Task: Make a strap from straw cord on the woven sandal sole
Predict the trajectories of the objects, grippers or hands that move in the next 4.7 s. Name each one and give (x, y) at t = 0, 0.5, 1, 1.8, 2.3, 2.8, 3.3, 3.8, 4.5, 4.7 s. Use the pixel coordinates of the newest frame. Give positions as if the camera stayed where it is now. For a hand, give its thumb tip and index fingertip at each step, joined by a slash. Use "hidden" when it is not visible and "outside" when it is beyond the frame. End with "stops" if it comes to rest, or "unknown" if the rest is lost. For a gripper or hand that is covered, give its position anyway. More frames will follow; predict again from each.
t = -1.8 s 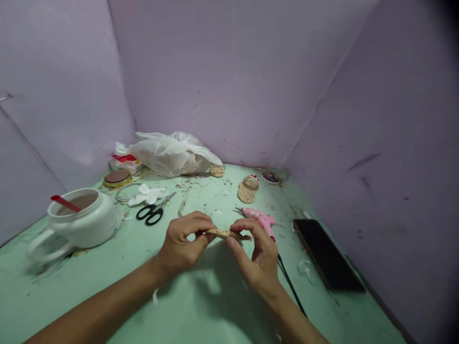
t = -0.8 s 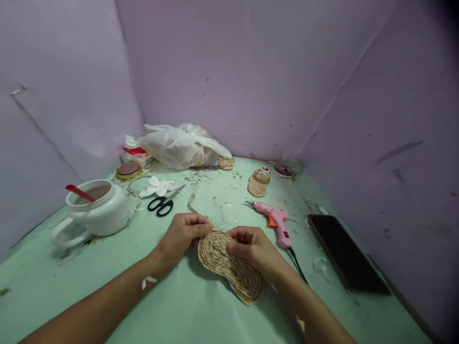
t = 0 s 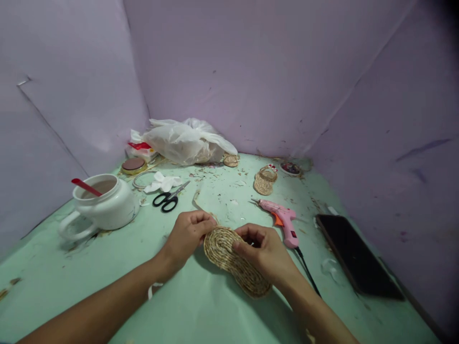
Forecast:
woven straw sandal sole: (235, 261) (239, 247) (236, 253) (234, 258) (235, 260) (235, 261) (235, 261) (236, 260) (241, 253) (249, 254)
pink hot glue gun: (281, 215) (279, 201) (283, 211) (269, 228) (269, 229) (269, 229) (269, 229) (269, 229) (283, 214) (280, 215)
left hand: (217, 223)/(216, 231) (222, 221)/(216, 224) (220, 219)/(216, 223) (217, 223)/(214, 227) (217, 224)/(215, 228) (218, 225)/(215, 229) (218, 225)/(216, 229) (219, 225)/(216, 228) (220, 227)/(217, 231) (225, 236)/(222, 238)
right hand: (234, 243)/(231, 240) (270, 212)/(272, 213) (276, 226)/(276, 225) (265, 246)/(265, 248) (265, 247)/(261, 245) (265, 247)/(263, 247) (264, 246)/(263, 248) (265, 246)/(267, 251) (279, 226)/(279, 230) (284, 226)/(288, 225)

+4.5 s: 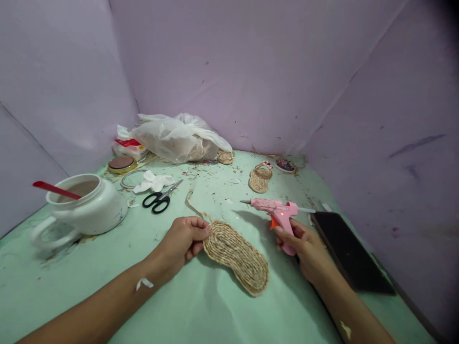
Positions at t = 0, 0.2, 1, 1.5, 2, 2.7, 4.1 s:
woven straw sandal sole: (236, 256) (244, 258) (254, 251) (252, 260) (250, 262) (250, 254) (254, 248)
flat straw strip: (190, 204) (190, 204) (190, 204) (190, 204) (209, 220) (220, 197) (220, 197)
left hand: (214, 230)/(210, 233) (218, 239)/(216, 240) (197, 214)/(207, 211) (192, 223)/(202, 234) (211, 208)/(204, 214) (241, 218)/(234, 228) (244, 231)/(234, 237)
right hand: (275, 227)/(274, 230) (280, 226)/(284, 224) (249, 240)/(257, 249) (244, 245)/(253, 253) (242, 247)/(250, 256) (246, 248)/(244, 255) (252, 252)/(239, 248)

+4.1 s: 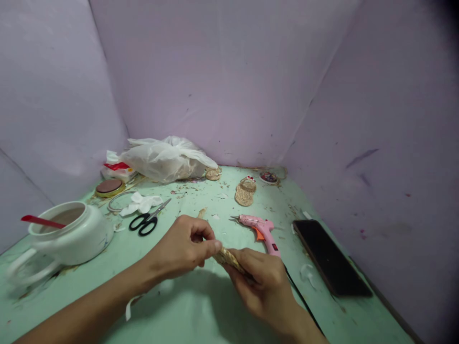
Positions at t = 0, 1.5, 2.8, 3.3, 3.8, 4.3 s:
woven straw sandal sole: (232, 262) (237, 260) (234, 252) (233, 254) (230, 278) (240, 281)
flat straw strip: (202, 214) (202, 214) (192, 239) (193, 231) (218, 232) (227, 263)
left hand: (222, 246)/(215, 253) (224, 252)/(219, 260) (198, 219)/(189, 229) (198, 221)/(201, 223) (220, 229)/(218, 234) (215, 258)/(232, 263)
right hand: (231, 267)/(220, 264) (232, 263)/(232, 264) (240, 256)/(232, 246) (238, 258)/(230, 247) (234, 261)/(224, 265) (233, 259)/(227, 269)

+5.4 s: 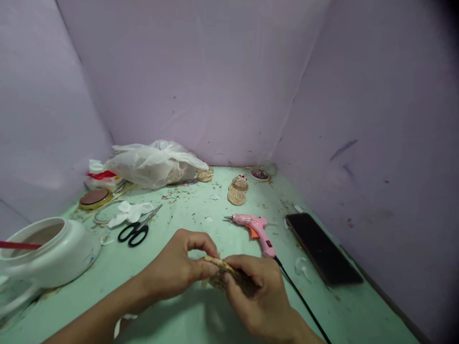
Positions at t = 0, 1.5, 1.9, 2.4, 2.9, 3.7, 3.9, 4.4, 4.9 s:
woven straw sandal sole: (229, 275) (231, 277) (231, 278) (232, 278) (227, 279) (235, 283) (236, 284) (232, 273) (220, 270)
flat straw strip: (217, 264) (227, 255) (228, 255) (226, 254) (213, 250) (238, 235) (241, 231) (239, 235) (247, 222)
left hand: (218, 269)/(215, 266) (228, 269)/(222, 282) (228, 270)/(225, 281) (228, 270)/(222, 280) (215, 234)/(219, 255) (219, 245)/(209, 269) (219, 247)/(210, 269) (210, 243)/(203, 264) (199, 237)/(195, 260)
right hand: (228, 278)/(220, 276) (229, 262)/(227, 268) (228, 262)/(229, 273) (228, 261)/(229, 269) (227, 259)/(232, 225) (245, 234)/(243, 241) (246, 230)/(249, 239) (244, 237)/(242, 240) (256, 219)/(253, 224)

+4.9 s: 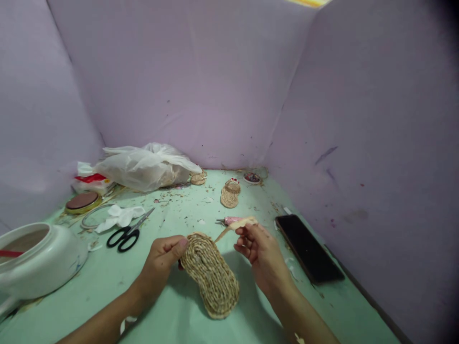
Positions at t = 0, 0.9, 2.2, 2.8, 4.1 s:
woven straw sandal sole: (210, 274) (163, 257) (198, 247) (204, 238) (157, 185)
flat straw strip: (237, 226) (145, 233) stops
left hand: (189, 242)/(185, 265) (152, 236)/(154, 260) (210, 268)/(217, 253) (154, 210)/(156, 199) (173, 206)/(172, 210)
right hand: (245, 222)/(242, 227) (148, 186)/(145, 177) (209, 251)/(208, 242) (213, 240)/(214, 231) (233, 227)/(232, 238)

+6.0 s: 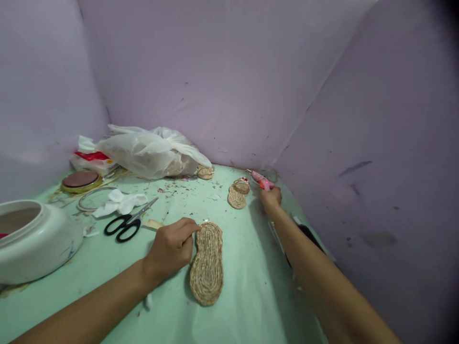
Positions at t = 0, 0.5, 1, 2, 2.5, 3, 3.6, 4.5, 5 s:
left hand: (188, 234)/(202, 231) (210, 233)/(203, 240) (217, 252)/(208, 264) (207, 236)/(199, 249) (198, 239)/(198, 248) (206, 240)/(197, 248) (183, 208)/(173, 220) (176, 215)/(177, 219) (201, 238)/(192, 250)

